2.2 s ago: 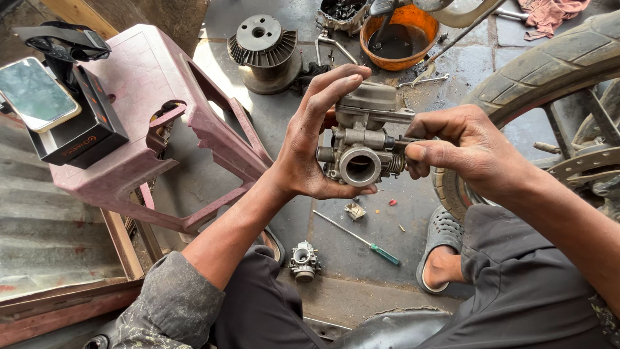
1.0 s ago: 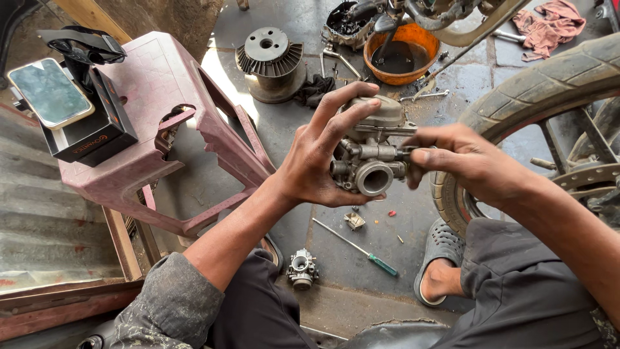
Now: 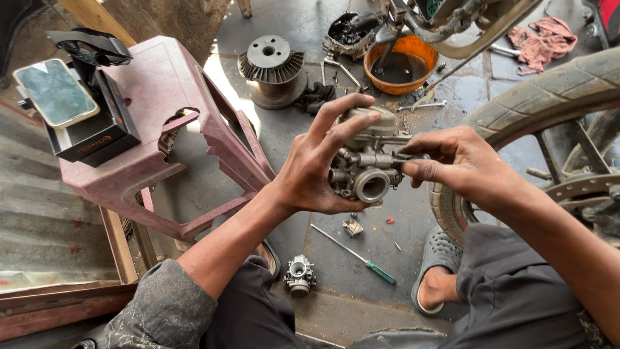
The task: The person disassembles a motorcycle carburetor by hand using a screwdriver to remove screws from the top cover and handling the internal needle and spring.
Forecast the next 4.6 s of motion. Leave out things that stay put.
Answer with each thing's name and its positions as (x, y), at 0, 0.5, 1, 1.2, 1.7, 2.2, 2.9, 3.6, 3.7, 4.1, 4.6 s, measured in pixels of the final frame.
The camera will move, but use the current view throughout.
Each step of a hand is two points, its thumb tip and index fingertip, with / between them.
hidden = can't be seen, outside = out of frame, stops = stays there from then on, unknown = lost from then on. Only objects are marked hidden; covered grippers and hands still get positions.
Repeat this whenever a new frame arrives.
grey carburetor with round top cover: (368, 155) (365, 155) (352, 142) (354, 147) (357, 147) (354, 155) (348, 150) (356, 162) (355, 164) (354, 159) (362, 162)
left hand: (376, 200)/(371, 116) (379, 202)/(369, 111) (358, 165)/(341, 82) (349, 155)/(349, 87) (357, 155)/(351, 91) (351, 155)/(352, 99) (348, 158)/(338, 90) (349, 161)/(359, 106) (349, 160)/(360, 107) (346, 150)/(355, 104) (353, 154)/(361, 107)
right hand: (406, 171)/(401, 167) (399, 169)/(391, 157) (393, 178)/(398, 122) (386, 187)/(397, 121) (390, 174)/(399, 134) (386, 183)/(398, 137) (386, 164)/(393, 119) (394, 170)/(410, 150) (394, 171)/(409, 153) (396, 182)/(404, 139) (398, 149)/(406, 141)

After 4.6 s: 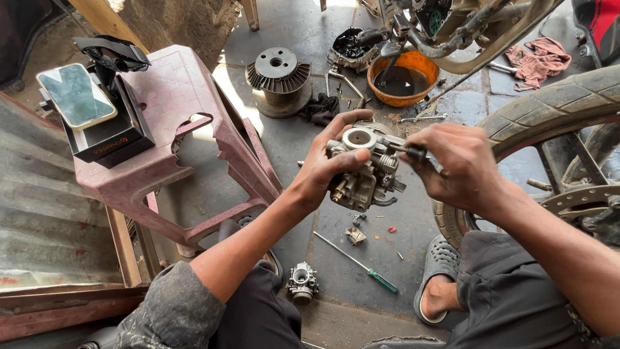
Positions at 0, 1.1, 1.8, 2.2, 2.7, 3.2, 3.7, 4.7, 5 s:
grey carburetor with round top cover: (368, 167) (363, 161) (367, 140) (370, 141) (373, 154) stops
left hand: (362, 159)/(368, 115) (358, 152)/(363, 109) (394, 189)/(357, 94) (395, 186)/(360, 100) (383, 195)/(368, 111) (385, 192)/(373, 112) (387, 188)/(369, 107) (384, 190)/(371, 110) (384, 190)/(372, 114)
right hand: (403, 156)/(411, 149) (395, 178)/(395, 132) (430, 145)/(418, 142) (459, 113)/(422, 167) (413, 140)/(414, 163) (418, 140)/(414, 163) (431, 128)/(410, 170) (425, 138)/(407, 164) (424, 147)/(407, 163)

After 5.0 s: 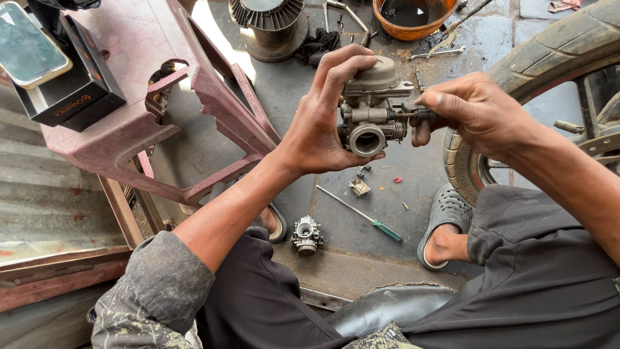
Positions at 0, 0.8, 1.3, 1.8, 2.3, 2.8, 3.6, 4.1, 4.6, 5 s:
grey carburetor with round top cover: (371, 107) (365, 102) (337, 109) (329, 121) (327, 123) (326, 166) (316, 142) (320, 113) (335, 112) (341, 113)
green-handled screwdriver: (367, 217) (367, 217) (367, 217) (367, 217) (362, 169) (368, 205) (404, 172) (362, 151) (359, 158) (363, 162)
left hand: (384, 153)/(367, 61) (380, 177)/(332, 49) (372, 138)/(340, 78) (360, 144)/(329, 89) (347, 144)/(328, 98) (342, 186)/(339, 134) (350, 167)/(326, 101) (349, 115)/(319, 73) (361, 100)/(333, 72) (368, 100)/(345, 72)
right hand: (431, 100)/(412, 120) (376, 139)/(373, 91) (353, 143)/(353, 100) (349, 149)/(353, 111) (375, 180)/(383, 166) (378, 226)/(382, 213) (396, 147)/(396, 147) (358, 169)/(347, 182) (362, 184)/(344, 183) (359, 193)/(361, 179)

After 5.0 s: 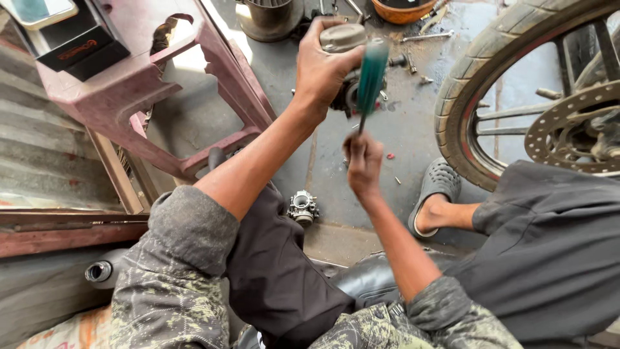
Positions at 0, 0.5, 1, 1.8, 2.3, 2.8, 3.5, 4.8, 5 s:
grey carburetor with round top cover: (345, 64) (340, 53) (345, 56) (332, 63) (335, 65) (334, 69) (316, 61) (309, 61) (309, 62)
green-handled screwdriver: (364, 114) (368, 120) (383, 134) (365, 130) (374, 128) (360, 110) (347, 78) (346, 82) (346, 83)
left hand: (371, 48)/(349, 24) (366, 36)/(338, 15) (368, 44)/(339, 19) (355, 49)/(329, 23) (358, 53)/(331, 26) (358, 58)/(338, 32) (337, 30)/(316, 19) (319, 19)/(301, 17) (321, 20)/(303, 18)
right hand: (360, 145)/(361, 136) (354, 139)/(354, 156) (369, 149)/(362, 165) (353, 151)/(354, 167) (354, 144)/(353, 157) (347, 143)/(345, 158) (352, 128)/(362, 141) (363, 127)/(371, 124) (363, 127)/(371, 124)

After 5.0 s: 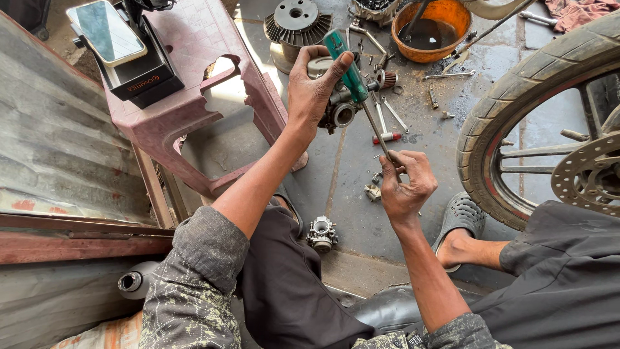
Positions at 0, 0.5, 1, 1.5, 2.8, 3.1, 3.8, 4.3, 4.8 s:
grey carburetor with round top cover: (335, 95) (335, 98) (323, 93) (311, 104) (341, 116) (373, 127) (382, 124) (343, 115) (311, 88)
green-handled screwdriver: (367, 113) (358, 119) (351, 130) (343, 119) (370, 126) (400, 124) (401, 123) (362, 120) (404, 176)
left hand: (350, 61)/(332, 56) (354, 65)/(334, 59) (334, 55)/(321, 58) (313, 54)/(302, 66) (309, 59)/(336, 92) (360, 74)/(369, 100) (399, 112)/(393, 84) (360, 81)/(354, 77) (297, 43)/(304, 48)
right hand: (382, 155)/(389, 153) (365, 163)/(372, 156) (357, 166)/(363, 161) (370, 169)/(371, 162) (366, 160)/(364, 153) (391, 150)/(384, 157) (391, 146)/(385, 156) (368, 148)/(364, 146) (398, 140)/(394, 141)

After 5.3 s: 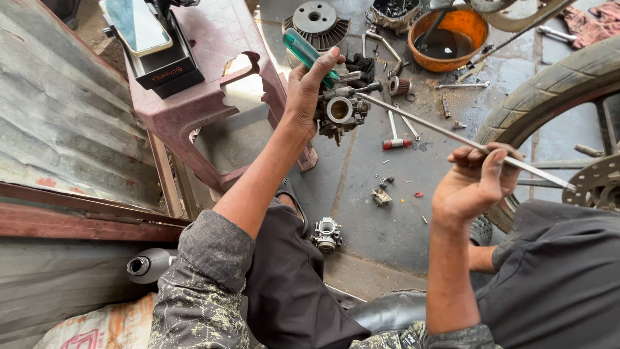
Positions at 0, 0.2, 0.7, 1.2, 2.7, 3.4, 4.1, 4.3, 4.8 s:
grey carburetor with round top cover: (341, 103) (338, 98) (346, 104) (361, 110) (400, 120) (419, 137) (399, 130) (383, 122) (386, 146)
green-handled screwdriver: (455, 137) (451, 136) (407, 122) (392, 125) (431, 155) (446, 127) (466, 156) (516, 142) (529, 78)
left hand: (334, 58)/(342, 65) (325, 52)/(336, 58) (340, 57)/(350, 63) (363, 65)/(367, 71) (431, 144)/(422, 81) (425, 178)/(411, 80) (412, 153)/(405, 107) (398, 142)/(391, 100) (403, 162)/(380, 130)
right hand: (507, 153)/(495, 151) (504, 161)/(492, 157) (477, 160)/(468, 155) (432, 167)/(430, 163) (448, 153)/(424, 146) (448, 152)/(424, 143) (498, 142)/(475, 133) (583, 117)/(543, 119) outside

